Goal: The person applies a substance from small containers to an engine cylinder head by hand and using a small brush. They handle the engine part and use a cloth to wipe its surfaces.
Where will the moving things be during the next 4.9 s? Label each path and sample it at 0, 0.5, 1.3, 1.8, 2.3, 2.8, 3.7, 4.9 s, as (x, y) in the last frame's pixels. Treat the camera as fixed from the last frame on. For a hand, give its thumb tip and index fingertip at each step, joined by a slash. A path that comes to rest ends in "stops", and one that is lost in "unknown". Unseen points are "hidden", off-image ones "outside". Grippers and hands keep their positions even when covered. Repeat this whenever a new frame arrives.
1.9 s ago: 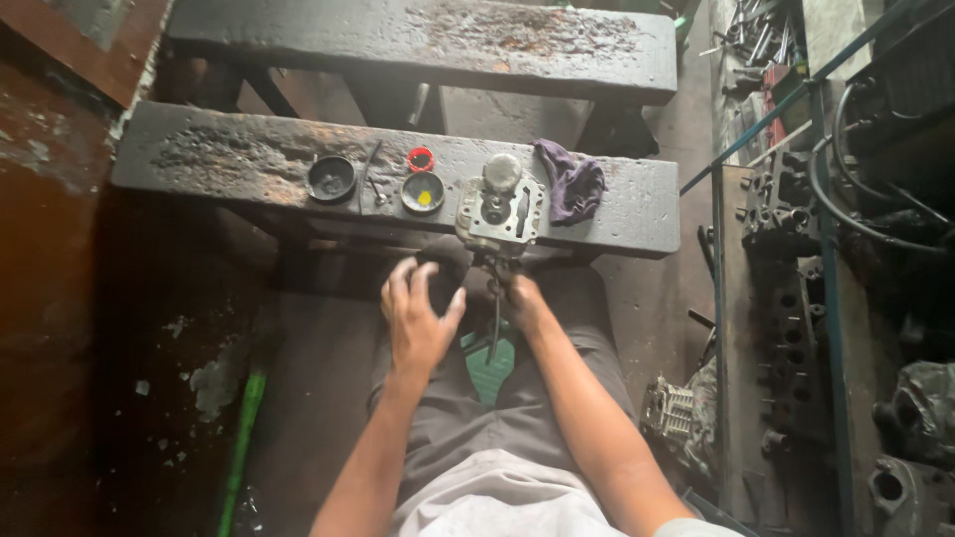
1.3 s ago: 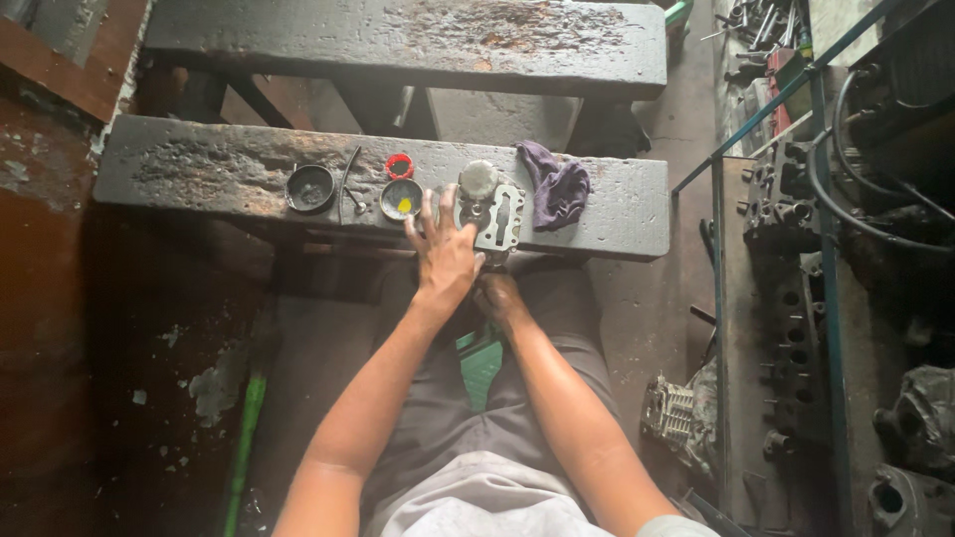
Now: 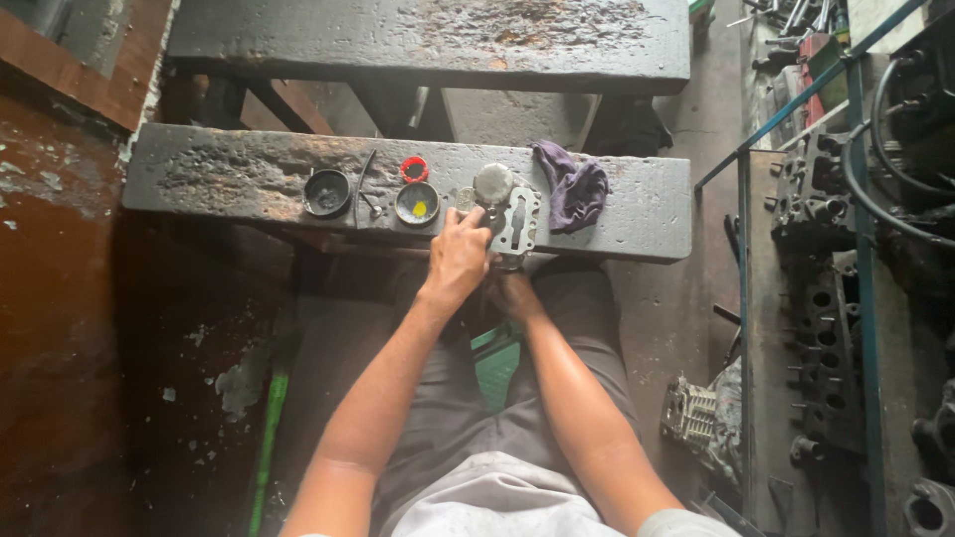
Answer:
thin black rubber hose: hidden hidden hidden (492, 314) (488, 293) (475, 287) (488, 315) hidden
left hand: (490, 255)/(483, 242) (498, 254)/(486, 225) (491, 243)/(486, 232) (494, 240)/(491, 228) (483, 305)/(475, 284) (469, 295)/(466, 288) (488, 268)/(462, 231) (487, 250)/(482, 236)
right hand: (486, 261)/(484, 258) (489, 270)/(488, 259) (493, 258)/(490, 256) (494, 264)/(488, 265) (517, 266)/(509, 260) (493, 288)/(484, 287) (483, 268)/(479, 267) (486, 272)/(486, 260)

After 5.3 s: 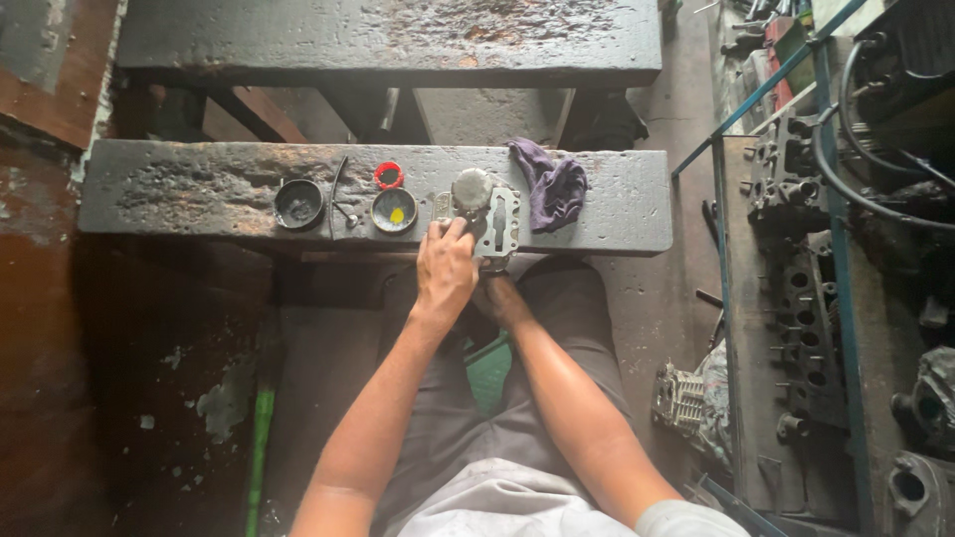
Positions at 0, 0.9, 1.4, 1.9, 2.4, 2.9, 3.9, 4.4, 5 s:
left hand: (475, 259)/(469, 245) (432, 265)/(420, 248) (468, 283)/(455, 270) (472, 280)/(463, 274) (466, 280)/(459, 270) (466, 282)/(459, 271) (467, 289)/(467, 274) (468, 283)/(468, 272) (475, 285)/(455, 263)
right hand: (476, 265)/(470, 261) (472, 288)/(470, 277) (476, 289)/(473, 274) (473, 289)/(472, 278) (467, 312)/(475, 288) (484, 300)/(491, 288) (481, 295)/(486, 286) (481, 294)/(484, 282) (474, 291)/(478, 275)

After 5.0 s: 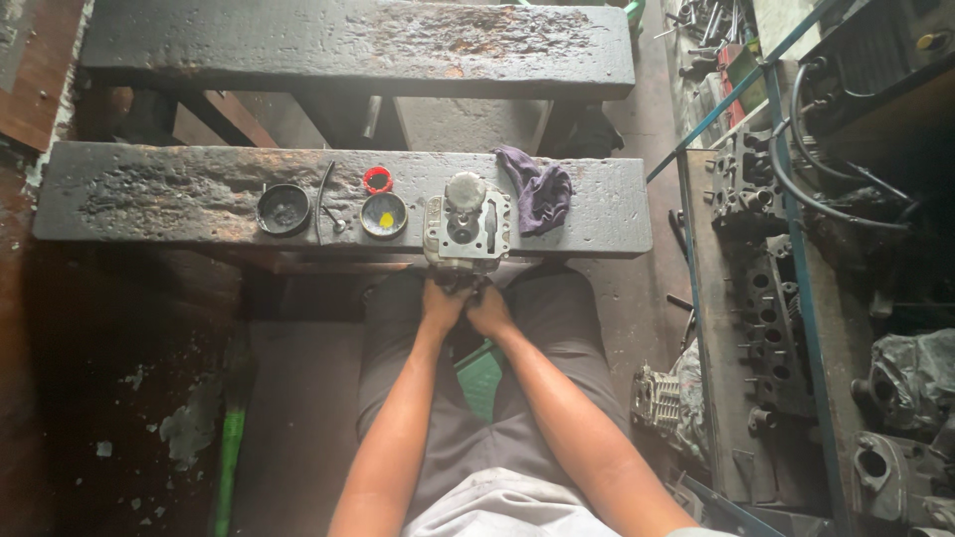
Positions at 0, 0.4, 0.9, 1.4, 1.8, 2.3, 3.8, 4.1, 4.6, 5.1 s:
left hand: (470, 287)/(449, 266) (462, 285)/(445, 270) (447, 284)/(420, 265) (492, 273)/(474, 232) (482, 273)/(476, 234) (479, 267)/(469, 244) (464, 291)/(446, 280) (456, 289)/(453, 280) stops
right hand: (468, 294)/(471, 278) (462, 295)/(459, 280) (465, 290)/(461, 279) (459, 278)/(457, 285) (466, 273)/(460, 270) (465, 272)/(462, 265) (466, 300)/(466, 289) (466, 310)/(469, 291) (479, 315)/(480, 302) (476, 310)/(477, 294)

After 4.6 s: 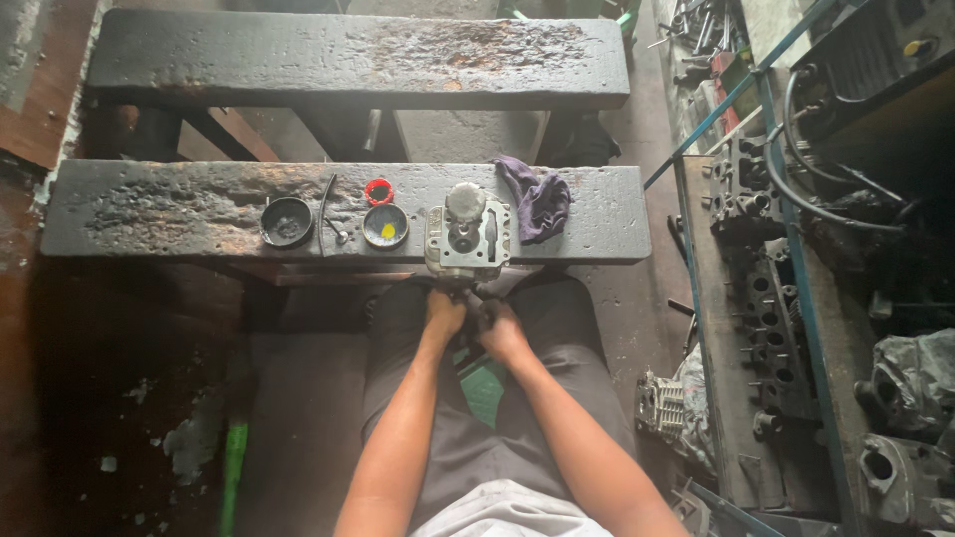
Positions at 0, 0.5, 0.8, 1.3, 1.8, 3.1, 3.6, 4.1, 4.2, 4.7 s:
left hand: (461, 295)/(455, 286) (461, 300)/(461, 287) (460, 300)/(460, 286) (465, 300)/(466, 290) (448, 294)/(442, 273) (421, 278)/(404, 268) (412, 250)/(393, 230) stops
right hand: (483, 319)/(484, 306) (480, 314)/(480, 299) (478, 314)/(480, 299) (477, 308)/(479, 299) (465, 312)/(467, 304) (470, 313)/(470, 303) (458, 311)/(464, 295) (457, 310)/(460, 301) stops

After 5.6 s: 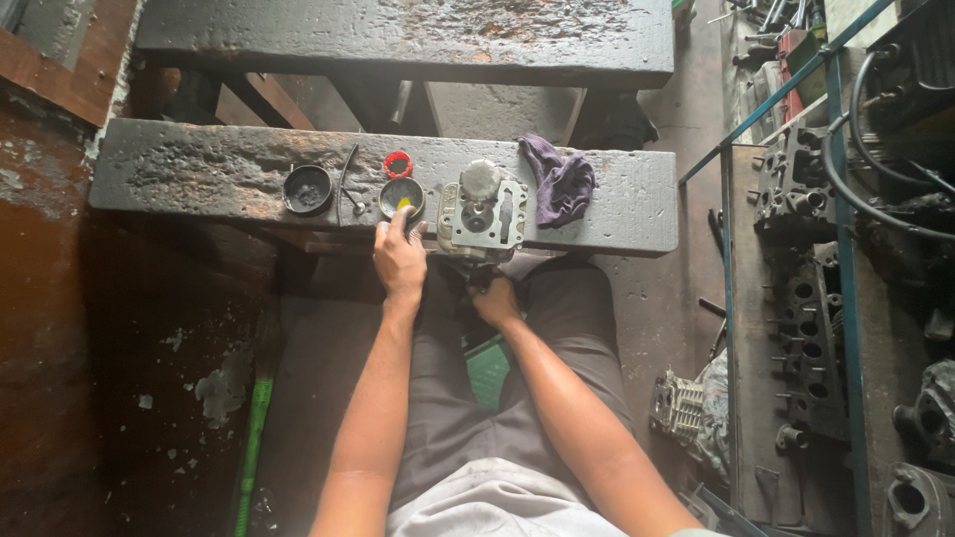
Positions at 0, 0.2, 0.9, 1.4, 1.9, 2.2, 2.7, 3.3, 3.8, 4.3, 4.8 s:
left hand: (421, 225)/(408, 207) (422, 225)/(408, 207) (482, 253)/(458, 223) (481, 255)/(464, 231) (478, 255)/(472, 231) (480, 251)/(456, 221) (480, 253)/(470, 231) (535, 256)/(514, 222) (581, 190)/(575, 182) (434, 262)/(417, 256) (476, 279)/(475, 272)

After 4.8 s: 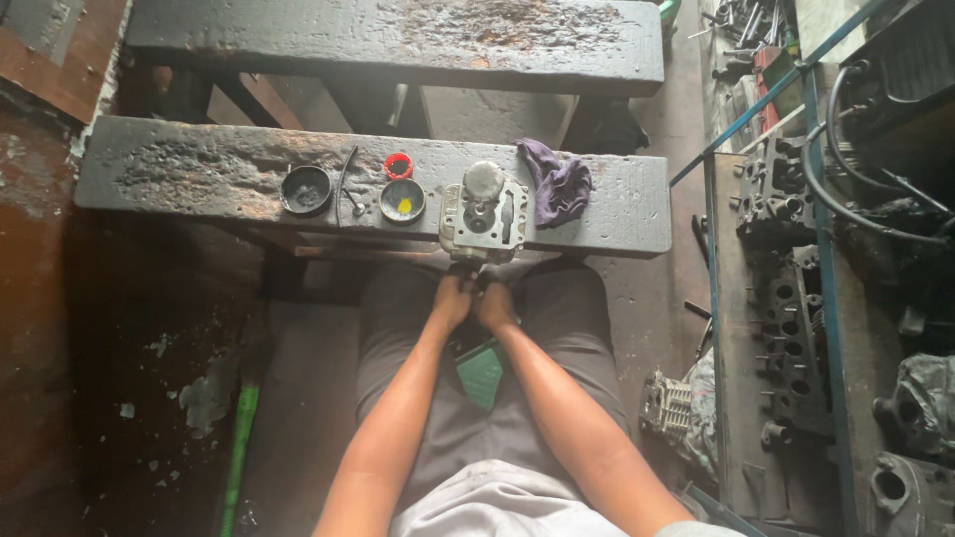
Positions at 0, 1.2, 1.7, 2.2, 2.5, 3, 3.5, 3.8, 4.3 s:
left hand: (472, 275)/(471, 268) (471, 283)/(471, 272) (467, 282)/(470, 266) (459, 288)/(462, 286) (448, 295)/(460, 294) (451, 287)/(463, 293) (452, 280)/(459, 283) (452, 295)/(463, 298) (454, 292)/(465, 294)
right hand: (470, 292)/(472, 286) (484, 281)/(490, 273) (497, 283)/(500, 274) (475, 282)/(475, 282) (473, 263)/(472, 265) (475, 257)/(472, 262) (476, 270)/(472, 276) (482, 253)/(478, 258) (484, 257)/(481, 261)

